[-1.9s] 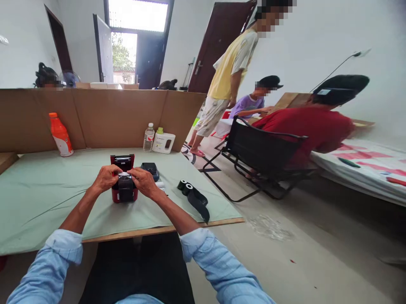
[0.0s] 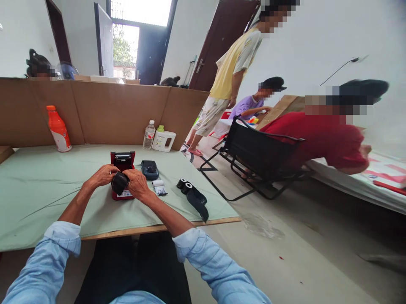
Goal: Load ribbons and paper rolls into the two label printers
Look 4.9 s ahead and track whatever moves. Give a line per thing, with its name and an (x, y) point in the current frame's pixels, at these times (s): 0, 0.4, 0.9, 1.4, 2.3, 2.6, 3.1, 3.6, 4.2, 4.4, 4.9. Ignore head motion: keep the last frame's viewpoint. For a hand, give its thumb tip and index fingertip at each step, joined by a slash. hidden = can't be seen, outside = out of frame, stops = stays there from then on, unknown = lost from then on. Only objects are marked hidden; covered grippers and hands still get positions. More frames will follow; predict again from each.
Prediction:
black ribbon roll with loose tail: (120, 182) (123, 178) (127, 190) (128, 192) (129, 179) (129, 180) (128, 182) (125, 181) (123, 192) (124, 193) (125, 188)
left hand: (117, 176)/(121, 177) (119, 176)/(119, 179) (108, 160)/(110, 150) (111, 165)/(116, 160) (118, 176)/(120, 177) (118, 176)/(121, 177) (117, 176)/(123, 177) (117, 177)/(121, 179) (110, 167)/(114, 158) (108, 184)/(115, 171) (115, 192)/(115, 174)
right hand: (124, 178)/(121, 177) (127, 175)/(123, 175) (127, 185)/(121, 182) (127, 187)/(120, 184) (130, 176)/(123, 172) (129, 178)/(123, 175) (131, 180)/(124, 175) (129, 181)/(125, 177) (132, 192)/(122, 187) (133, 194)/(122, 188) (131, 193)/(132, 171)

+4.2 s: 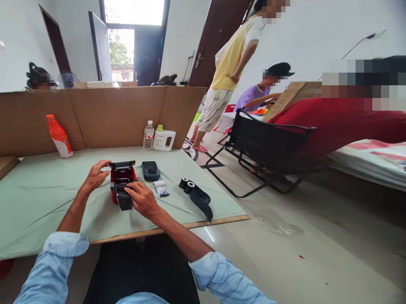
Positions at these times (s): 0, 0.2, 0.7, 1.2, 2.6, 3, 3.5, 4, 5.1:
red and black label printer: (123, 181) (124, 181) (124, 180) (125, 180) (88, 183) stops
black ribbon roll with loose tail: (124, 195) (125, 196) (126, 191) (125, 192) (86, 193) stops
small dark blue label printer: (151, 171) (151, 171) (151, 171) (151, 171) (151, 171) (151, 171) (152, 168) (149, 166) (129, 183)
left hand: (110, 171)/(113, 162) (108, 189)/(115, 175) (117, 196)/(116, 178) (118, 195)/(116, 176) (78, 198)/(80, 181) (124, 195)/(132, 189) (146, 179)/(142, 158) (149, 177)/(148, 159) (126, 196)/(121, 179)
right hand: (133, 195)/(122, 190) (134, 197)/(123, 191) (133, 196)/(132, 174) (131, 195)/(133, 173) (134, 189)/(134, 180) (158, 185)/(157, 181) (160, 175)/(160, 166) (152, 176)/(152, 166) (134, 195)/(135, 181)

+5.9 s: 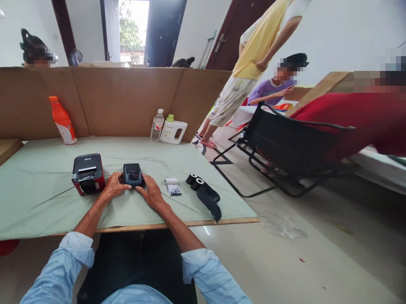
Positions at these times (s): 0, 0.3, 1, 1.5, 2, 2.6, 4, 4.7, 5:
left hand: (131, 187)/(127, 175) (131, 187)/(130, 180) (132, 187)/(128, 175) (131, 187)/(128, 177) (131, 189)/(129, 178) (126, 180)/(127, 175) (128, 170)/(125, 170) stops
right hand: (137, 186)/(139, 173) (138, 187)/(140, 174) (137, 188)/(139, 175) (135, 187)/(139, 172) (136, 188)/(139, 173) (134, 186)/(138, 168) (134, 186)/(141, 167) stops

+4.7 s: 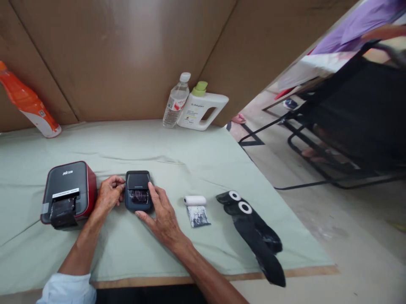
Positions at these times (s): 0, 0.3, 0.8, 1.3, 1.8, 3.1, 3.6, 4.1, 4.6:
small dark printed roll: hidden hidden hidden (137, 189) (137, 189) (132, 180) (133, 182) (133, 183) (183, 193)
left hand: (128, 185)/(124, 183) (126, 184)/(125, 182) (127, 187)/(132, 172) (128, 181)/(130, 168) (128, 176)/(130, 166) (127, 168)/(127, 161) stops
right hand: (138, 209)/(149, 182) (138, 209)/(149, 181) (138, 208)/(146, 181) (140, 205)/(148, 180) (141, 199)/(141, 182) (133, 182)/(131, 182) (137, 182)/(131, 179) (138, 184)/(131, 183) (190, 178)/(182, 180)

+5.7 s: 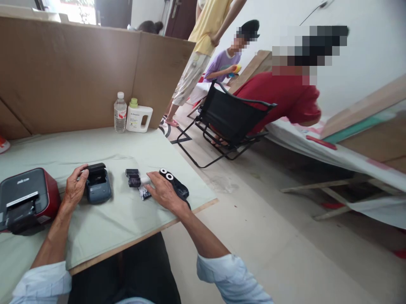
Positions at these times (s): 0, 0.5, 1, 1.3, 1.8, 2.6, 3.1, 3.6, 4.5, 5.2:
white paper roll with printed end: (145, 187) (144, 188) (149, 199) (137, 203) (133, 210) (133, 209) (132, 215) (135, 206) (114, 194) (95, 185)
right hand: (146, 185)/(144, 176) (147, 188)/(146, 185) (154, 192)/(153, 192) (141, 198)/(141, 196) (136, 224)/(135, 213) (137, 221)/(136, 224) (135, 211)/(128, 209) (142, 206)/(136, 201) (118, 189)/(128, 197) (107, 184)/(97, 184)

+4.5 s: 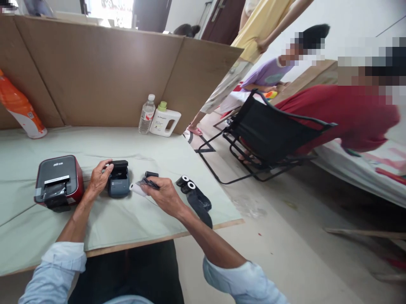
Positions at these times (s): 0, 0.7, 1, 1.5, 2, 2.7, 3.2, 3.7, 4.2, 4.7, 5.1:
white paper roll with printed end: (140, 187) (119, 176) (117, 178) (116, 179) (115, 178) (117, 178) (118, 179) hidden hidden hidden hidden
left hand: (112, 165)/(114, 160) (112, 165)/(114, 161) (113, 165)/(114, 161) (112, 165)/(114, 161) (112, 165)/(114, 161) (112, 166)/(114, 162) (113, 172)/(115, 165) stops
right hand: (141, 184)/(149, 194) (127, 177)/(118, 176) (124, 177)/(117, 178) (122, 180)/(117, 181) (120, 183)/(116, 181) (120, 188)/(115, 186) (122, 191)/(117, 190) (128, 186)/(123, 174) (126, 183)/(123, 171) (126, 184)/(123, 172) (123, 188)/(124, 172)

